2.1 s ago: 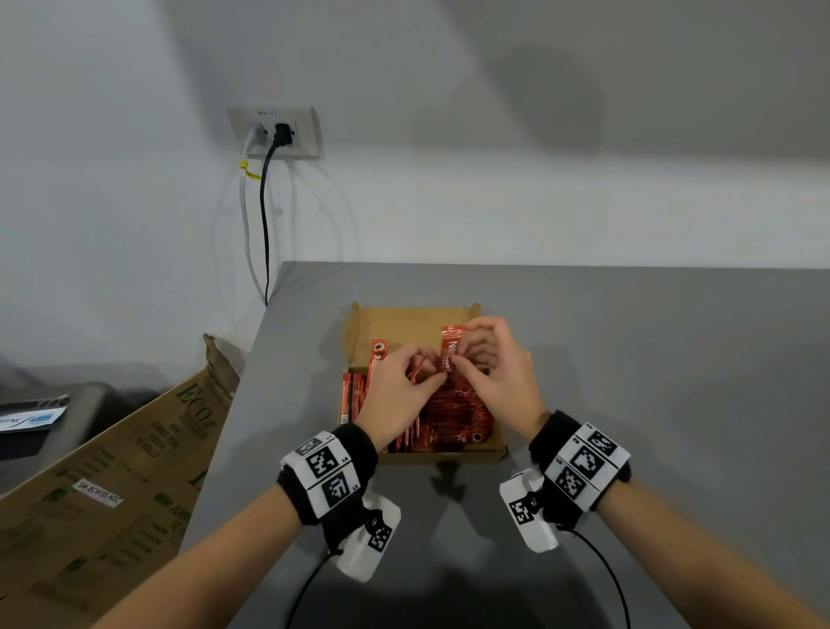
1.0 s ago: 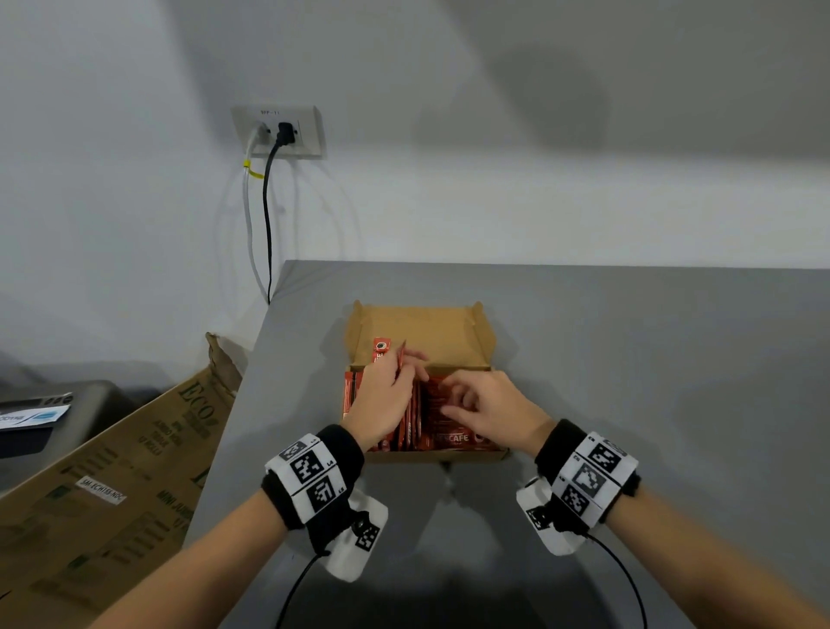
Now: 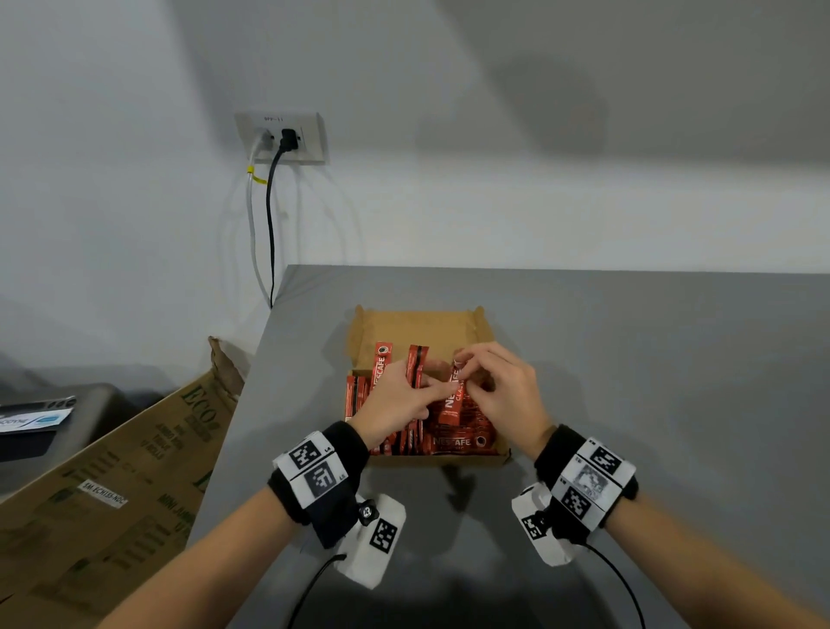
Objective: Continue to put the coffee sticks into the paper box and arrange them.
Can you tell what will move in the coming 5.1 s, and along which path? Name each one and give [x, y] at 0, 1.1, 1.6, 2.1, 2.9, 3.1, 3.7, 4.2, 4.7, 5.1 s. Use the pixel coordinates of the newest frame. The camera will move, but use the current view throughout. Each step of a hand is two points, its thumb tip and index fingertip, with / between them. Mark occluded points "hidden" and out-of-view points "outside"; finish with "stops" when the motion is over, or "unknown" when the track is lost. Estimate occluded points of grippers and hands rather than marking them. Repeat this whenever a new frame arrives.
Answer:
red Nescafe coffee stick: [453, 393] [487, 390] [478, 412] [483, 405] [483, 401] [481, 418] [474, 451] [472, 426] [467, 410] [455, 440]
left hand: [455, 378]/[454, 373] [443, 447]/[430, 425] [446, 451]/[436, 436] [447, 432]/[443, 427] [437, 448]/[436, 436] [432, 446]/[433, 436] [432, 439]/[440, 435] [445, 439]/[445, 421] [439, 431]/[429, 423] [432, 433]/[428, 433]
right hand: [467, 378]/[461, 379] [514, 391]/[509, 390] [503, 408]/[503, 412] [510, 404]/[498, 396] [514, 398]/[502, 400] [509, 413]/[501, 410] [475, 444]/[471, 437] [475, 429]/[485, 427] [472, 429]/[483, 417] [470, 439]/[470, 428]

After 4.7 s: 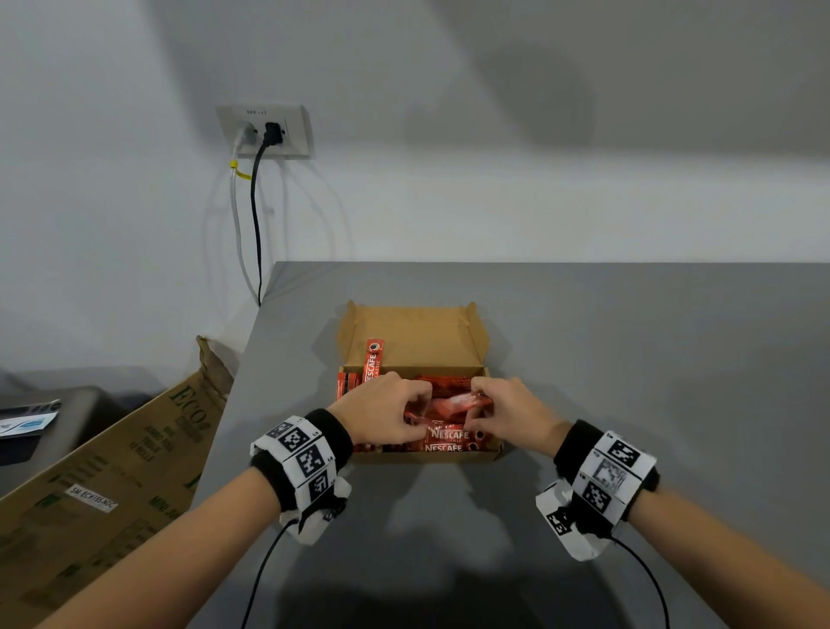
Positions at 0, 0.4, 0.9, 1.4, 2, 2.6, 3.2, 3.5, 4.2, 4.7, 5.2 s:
red Nescafe coffee stick: [459, 405] [447, 435] [452, 439] [451, 437] [454, 423] [462, 428] [458, 429] [483, 400] hidden hidden hidden
left hand: [431, 427]/[421, 419] [424, 428]/[420, 429] [422, 423]/[425, 427] [421, 426]/[427, 418] [432, 431]/[426, 415] [430, 430]/[425, 416] [429, 445]/[422, 426] [434, 443]/[429, 422] [438, 436]/[432, 420] [436, 434]/[427, 426] [413, 437]/[412, 436]
right hand: [464, 424]/[474, 412] [462, 433]/[462, 422] [465, 434]/[469, 420] [462, 425]/[467, 416] [458, 425]/[471, 408] [482, 397]/[493, 408] [480, 413]/[484, 417] [504, 385]/[510, 394] [486, 389]/[508, 395] [451, 440]/[465, 434] [461, 429]/[465, 433]

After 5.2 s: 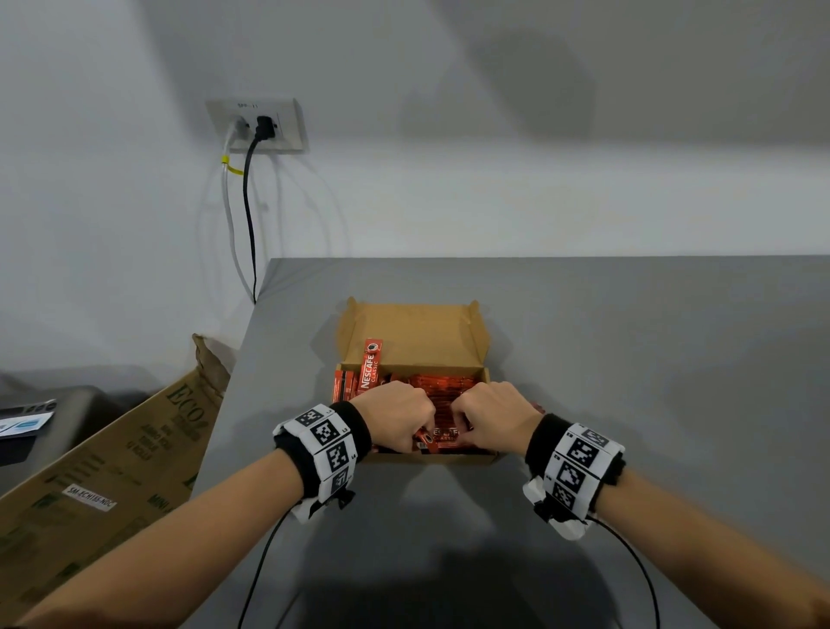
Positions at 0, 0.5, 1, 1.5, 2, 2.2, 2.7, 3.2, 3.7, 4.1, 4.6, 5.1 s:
red Nescafe coffee stick: hidden hidden hidden hidden [471, 414] [461, 417] [448, 441] hidden hidden hidden hidden hidden
left hand: [410, 435]/[410, 434] [409, 432]/[405, 435] [431, 451]/[415, 443] [431, 432]/[434, 427] [434, 434]/[432, 422] [435, 441]/[431, 424] [432, 438]/[426, 422] [440, 427]/[430, 414] [440, 433]/[435, 414] [432, 435]/[434, 420] [444, 361]/[448, 371] [424, 357]/[417, 323]
right hand: [458, 427]/[462, 430] [455, 446]/[465, 437] [452, 443]/[454, 440] [478, 364]/[458, 374] [468, 368]/[444, 361] [467, 391]/[451, 385] [463, 439]/[458, 434] [461, 426]/[468, 415] [472, 431]/[472, 422] [468, 434]/[476, 424] [424, 394]/[423, 366] [429, 382]/[431, 381]

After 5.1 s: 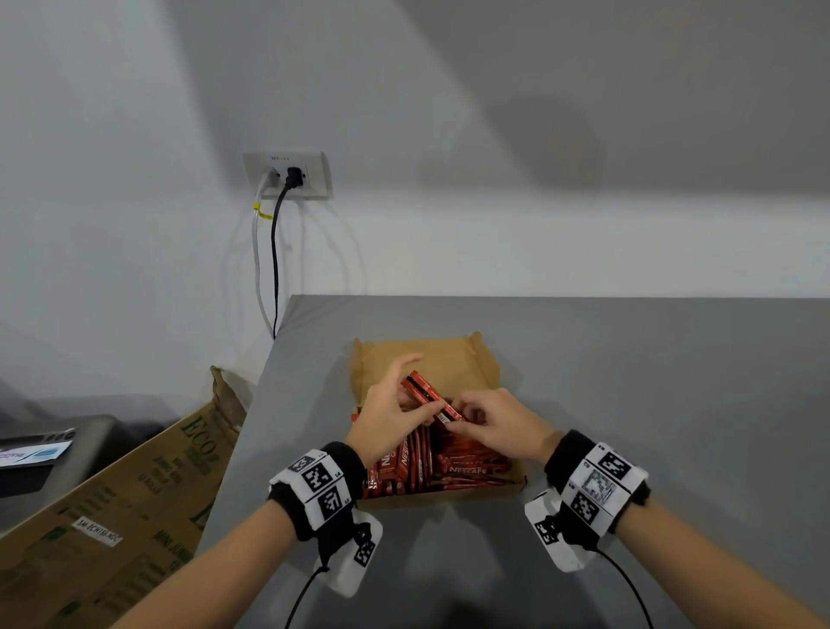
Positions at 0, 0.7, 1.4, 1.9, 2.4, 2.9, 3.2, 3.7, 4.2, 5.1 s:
red Nescafe coffee stick: [432, 397] [447, 413] [460, 406] [499, 444] [487, 438] [466, 476] [467, 480] [467, 485] hidden hidden
red Nescafe coffee stick: [388, 409] [388, 409] [388, 409] [388, 409] [388, 409] [388, 409] [388, 409] [388, 409] [388, 409] [363, 374]
left hand: [440, 398]/[433, 363] [436, 416]/[442, 402] [466, 449]/[461, 420] [446, 482]/[442, 467] [460, 472]/[454, 467] [443, 468]/[442, 459] [451, 479]/[449, 476] [449, 475]/[448, 478] [450, 480]/[447, 484] [369, 381]/[364, 372]
right hand: [445, 423]/[447, 422] [461, 410]/[458, 383] [459, 411]/[461, 412] [497, 451]/[500, 450] [486, 448]/[493, 446] [478, 463]/[474, 469] [472, 470]/[474, 472] [495, 472]/[496, 475] [499, 481]/[497, 478] [422, 430]/[419, 423]

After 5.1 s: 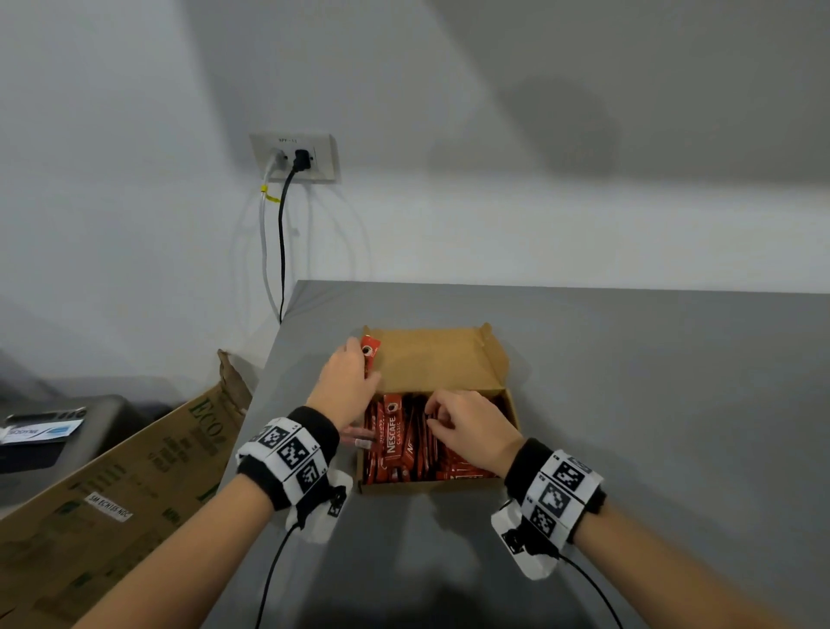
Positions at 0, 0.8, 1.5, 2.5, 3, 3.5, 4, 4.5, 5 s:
red Nescafe coffee stick: [368, 358] [336, 423] hidden hidden hidden hidden hidden hidden hidden
bunch of red coffee sticks: hidden hidden [419, 381] [402, 379] [439, 391] [454, 441] [452, 441] [450, 437] [457, 448]
red Nescafe coffee stick: hidden hidden hidden [456, 396] [487, 372] [510, 415] [474, 450] hidden hidden
left hand: [374, 366]/[369, 357] [336, 426]/[328, 428] [432, 369]/[433, 390] [431, 378]/[421, 382] [468, 400]/[459, 395] [455, 470]/[451, 433] [468, 466]/[452, 443] [455, 465]/[452, 449] [462, 475]/[458, 448]
right hand: [425, 415]/[423, 408] [376, 436]/[384, 403] [405, 387]/[418, 333] [462, 399]/[456, 350] [482, 369]/[493, 361] [508, 405]/[500, 408] [482, 465]/[480, 461] [485, 447]/[490, 453] [501, 463]/[498, 458]

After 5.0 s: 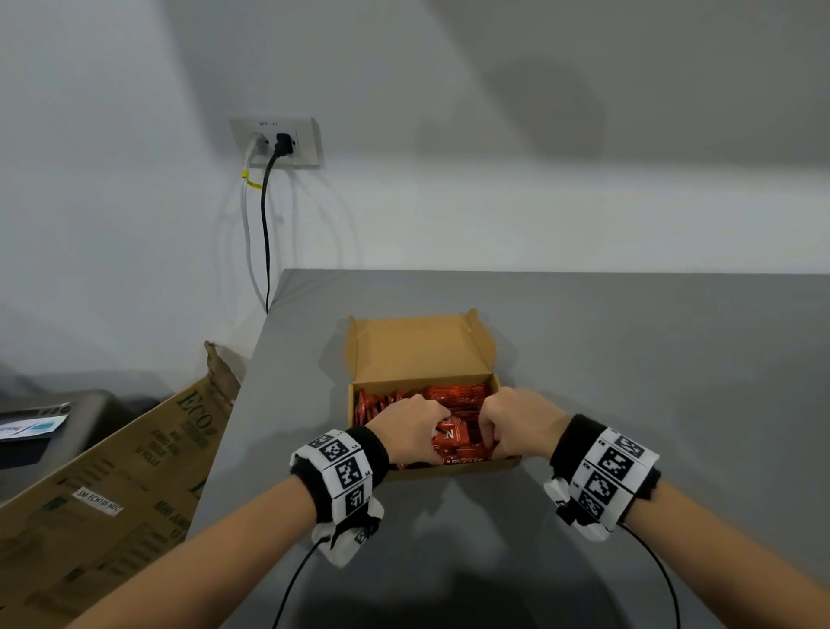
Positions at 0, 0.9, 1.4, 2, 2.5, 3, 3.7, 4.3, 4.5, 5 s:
bunch of red coffee sticks: [446, 432] [444, 428] [434, 381] [410, 374] [414, 377] [443, 428] [445, 434] [440, 431] [448, 442] [451, 441]
red Nescafe coffee stick: hidden hidden hidden [454, 375] [449, 383] [492, 409] [466, 455] hidden hidden hidden
left hand: [452, 458]/[447, 432] [452, 458]/[452, 431] [456, 387]/[446, 369] [433, 371]/[434, 353] [442, 382]/[431, 386] [454, 459]/[451, 424] [445, 456]/[442, 441] [452, 461]/[435, 447] [458, 455]/[438, 455] [457, 461]/[445, 453]
right hand: [490, 445]/[487, 440] [484, 447]/[484, 445] [445, 415]/[436, 403] [461, 367]/[465, 365] [464, 362]/[460, 356] [503, 421]/[507, 418] [481, 451]/[480, 448] [483, 449]/[478, 451] [493, 448]/[488, 451] [491, 437]/[493, 441]

